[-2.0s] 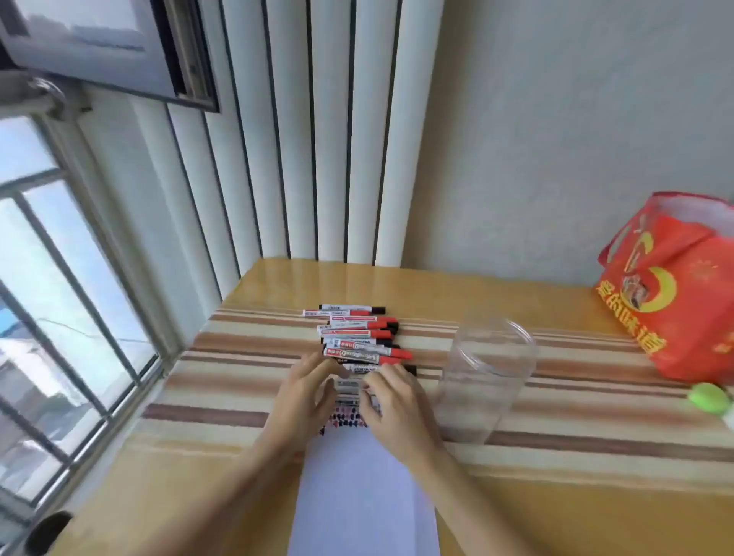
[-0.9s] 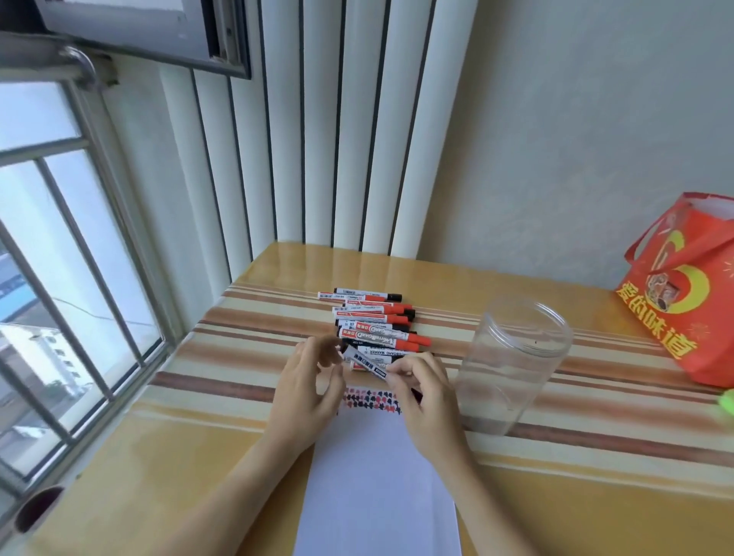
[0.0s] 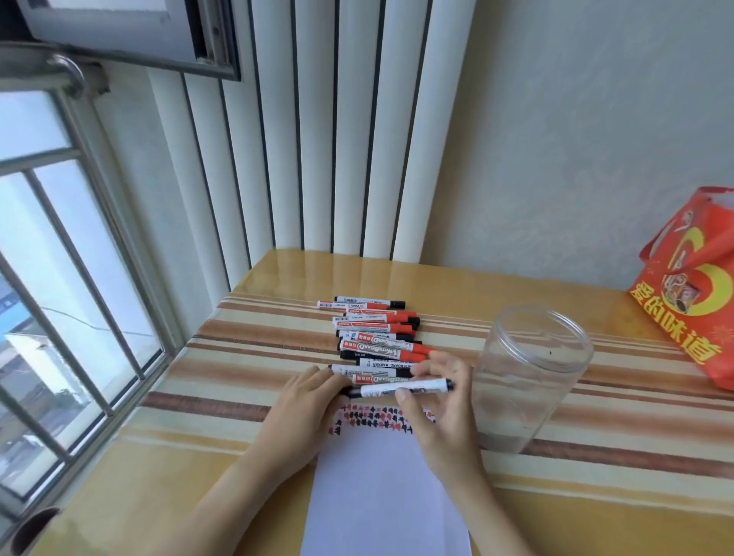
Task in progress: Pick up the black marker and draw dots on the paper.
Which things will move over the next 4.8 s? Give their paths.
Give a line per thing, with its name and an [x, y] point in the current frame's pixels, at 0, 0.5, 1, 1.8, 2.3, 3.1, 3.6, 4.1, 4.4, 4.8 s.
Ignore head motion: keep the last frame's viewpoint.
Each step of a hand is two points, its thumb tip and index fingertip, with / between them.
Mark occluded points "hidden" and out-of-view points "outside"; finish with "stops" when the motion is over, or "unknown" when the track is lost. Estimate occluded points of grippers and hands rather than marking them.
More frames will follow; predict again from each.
white marker with black cap: [397, 387] [378, 404] [372, 414] [382, 400] [397, 387] [403, 411] [398, 416] stops
left hand: [348, 390]/[353, 389] [349, 403]/[355, 400] [362, 405]/[360, 412] [326, 388]/[328, 384] [343, 456]/[344, 393] [348, 461]/[346, 405] stops
right hand: [402, 392]/[421, 362] [390, 411]/[387, 404] [374, 412]/[380, 408] [384, 408]/[384, 397] [411, 399]/[405, 377] [361, 418]/[376, 423] stops

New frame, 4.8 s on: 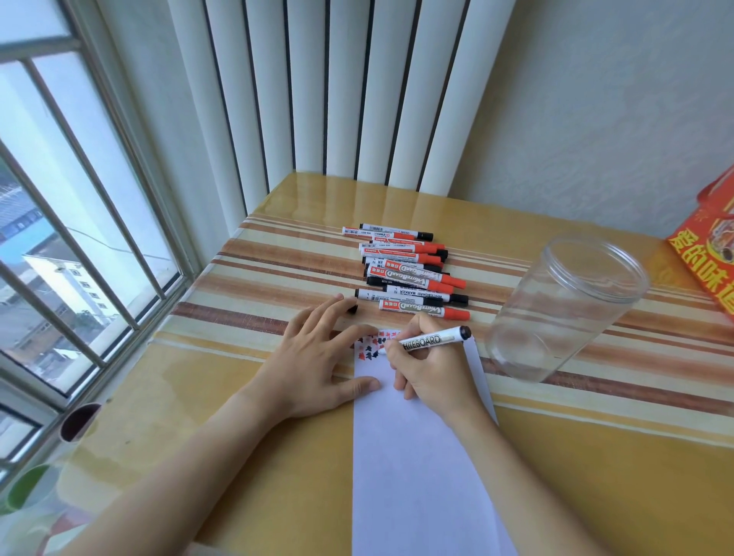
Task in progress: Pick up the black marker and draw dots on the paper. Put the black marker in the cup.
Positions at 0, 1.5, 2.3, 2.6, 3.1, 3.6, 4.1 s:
white marker with black cap: [428, 340] [411, 333] [403, 340] [402, 342] [421, 318] [593, 248] [539, 310]
left hand: [378, 377]/[374, 327] [363, 335]/[374, 314] [356, 334]/[359, 333] [350, 337]/[355, 339] [347, 316]/[351, 304] [364, 339]/[367, 342] [363, 339]/[366, 345]
right hand: [391, 344]/[406, 347] [394, 336]/[396, 332] [402, 350]/[404, 338] [395, 349]/[402, 342] [422, 329]/[427, 317] [599, 247]/[614, 242] [553, 254]/[581, 247]

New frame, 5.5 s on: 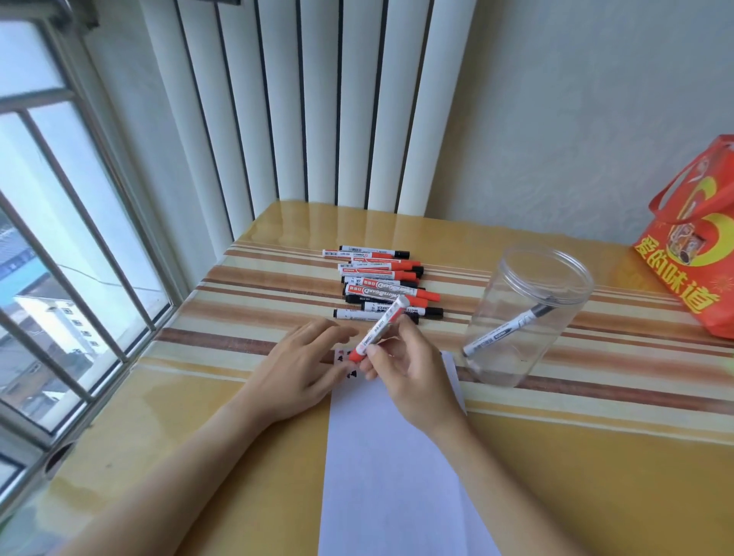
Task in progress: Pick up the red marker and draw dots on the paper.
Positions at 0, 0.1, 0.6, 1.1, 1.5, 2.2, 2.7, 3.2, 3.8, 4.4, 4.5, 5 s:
white marker with red cap: [380, 328] [381, 332] [380, 339] [359, 361] [355, 360] [395, 351] [410, 359] [410, 359] [406, 359] [409, 358] [407, 358] [417, 352]
left hand: [353, 357]/[356, 338] [349, 354]/[348, 351] [338, 342]/[335, 342] [348, 349]/[340, 360] [337, 349]/[336, 357] [335, 348]/[341, 330] [361, 389]/[369, 340] [360, 390]/[369, 339] [360, 389]/[368, 340] [361, 390]/[369, 340] [361, 390]/[369, 340] [325, 347]/[333, 334]
right hand: [372, 345]/[373, 341] [373, 345]/[374, 338] [414, 351]/[410, 335] [357, 363]/[364, 363] [346, 364]/[358, 360] [404, 333]/[385, 319] [378, 346]/[378, 345] [381, 361]/[391, 364] [377, 362]/[386, 368] [380, 361]/[388, 365] [379, 360]/[388, 365] [384, 348]/[389, 356]

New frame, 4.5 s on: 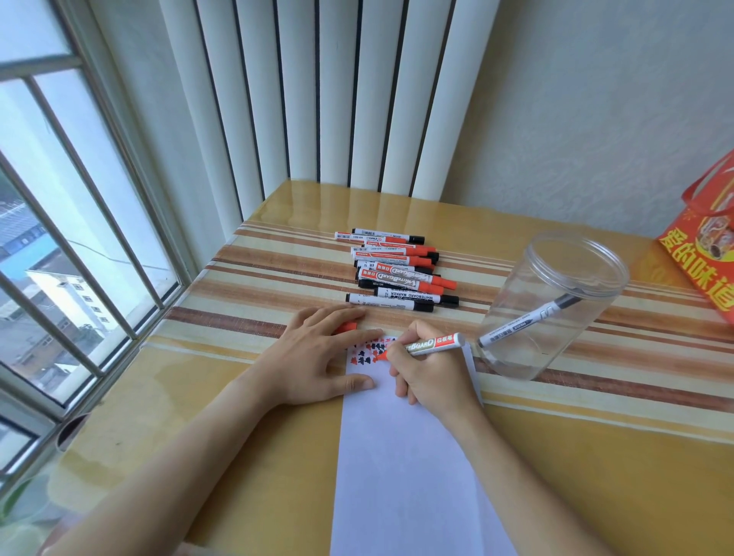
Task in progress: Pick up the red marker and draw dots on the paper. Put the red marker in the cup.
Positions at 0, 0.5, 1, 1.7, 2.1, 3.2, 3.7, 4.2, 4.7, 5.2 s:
white marker with red cap: [422, 346] [433, 341] [404, 344] [389, 342] [388, 350] [636, 205] [510, 320] stops
white marker with black cap: [389, 302] [389, 302] [389, 302] [389, 302] [389, 302] [389, 302] [389, 302] [389, 302] [385, 302] [391, 323]
left hand: [374, 377]/[383, 326] [337, 332]/[346, 319] [351, 338]/[361, 330] [344, 334]/[357, 330] [347, 339]/[356, 337] [365, 349]/[379, 333] [365, 348]/[380, 335] [364, 347]/[379, 335] [364, 347]/[378, 334] [356, 334]/[352, 329]
right hand: [393, 347]/[402, 352] [399, 335]/[404, 344] [386, 335]/[376, 336] [385, 349]/[391, 342] [379, 348]/[392, 353] [631, 215]/[728, 143] [545, 243]/[548, 279] [458, 267]/[454, 272] [410, 309]/[412, 309] [414, 315]/[419, 314]

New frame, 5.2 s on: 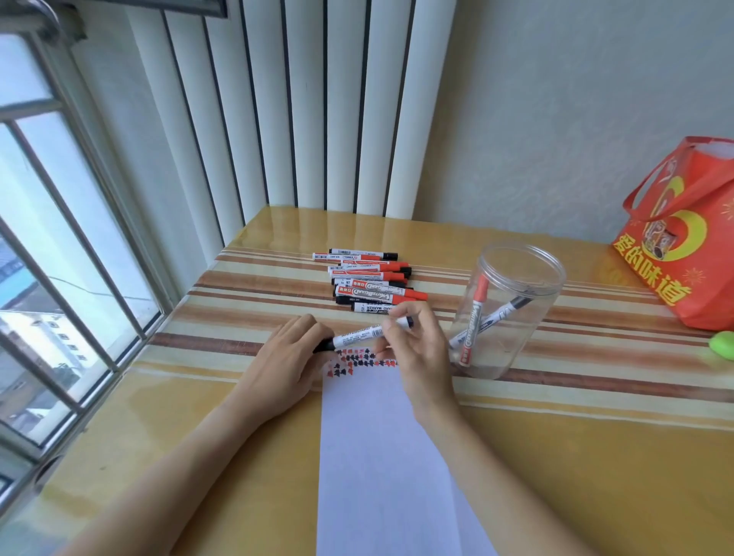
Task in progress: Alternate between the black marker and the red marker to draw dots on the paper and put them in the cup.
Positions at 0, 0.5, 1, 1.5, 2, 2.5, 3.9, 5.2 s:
white marker with black cap: [365, 334] [343, 357] [374, 335] [402, 344] [396, 348] [396, 348] [401, 345] [364, 358]
left hand: [333, 347]/[330, 343] [335, 347]/[327, 363] [325, 349]/[327, 344] [348, 375]/[353, 346] [349, 376]/[355, 347] [348, 376]/[355, 348] [324, 348]/[335, 340] [326, 359]/[335, 352]
right hand: [385, 324]/[390, 324] [340, 362]/[353, 364] [385, 336]/[370, 314] [370, 339]/[375, 346] [367, 356]/[375, 366] [366, 357]/[373, 366] [367, 342]/[374, 343] [358, 362]/[369, 361]

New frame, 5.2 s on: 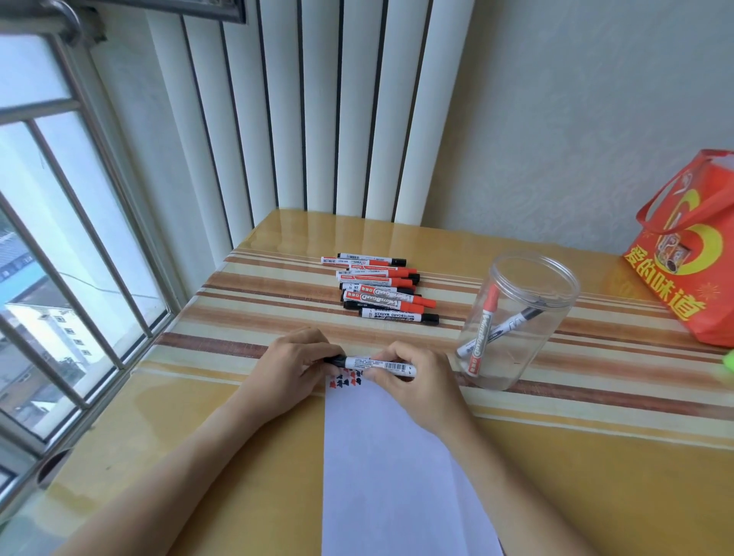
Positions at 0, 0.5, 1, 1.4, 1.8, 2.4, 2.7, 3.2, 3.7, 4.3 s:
white marker with black cap: [372, 365] [379, 322] [535, 249] [480, 335] [480, 332] stops
white marker with black cap: [398, 315] [398, 315] [398, 315] [398, 315] [398, 315] [387, 324] [371, 317] [382, 344] [356, 363] [374, 350]
left hand: [333, 365]/[342, 358] [340, 348]/[343, 330] [348, 364]/[354, 358] [347, 366]/[354, 358] [347, 364]/[354, 358] [344, 367]/[353, 358] [348, 365]/[354, 350] [338, 350]/[341, 350] [343, 357]/[350, 356] [330, 348]/[332, 344]
right hand: [366, 369]/[377, 368] [372, 324]/[377, 328] [545, 242]/[569, 216] [506, 250]/[508, 297] [436, 276]/[435, 284] [434, 337]/[423, 331] [389, 341]/[393, 339] [392, 339]/[392, 346] [356, 364]/[361, 366] [382, 350]/[370, 342]

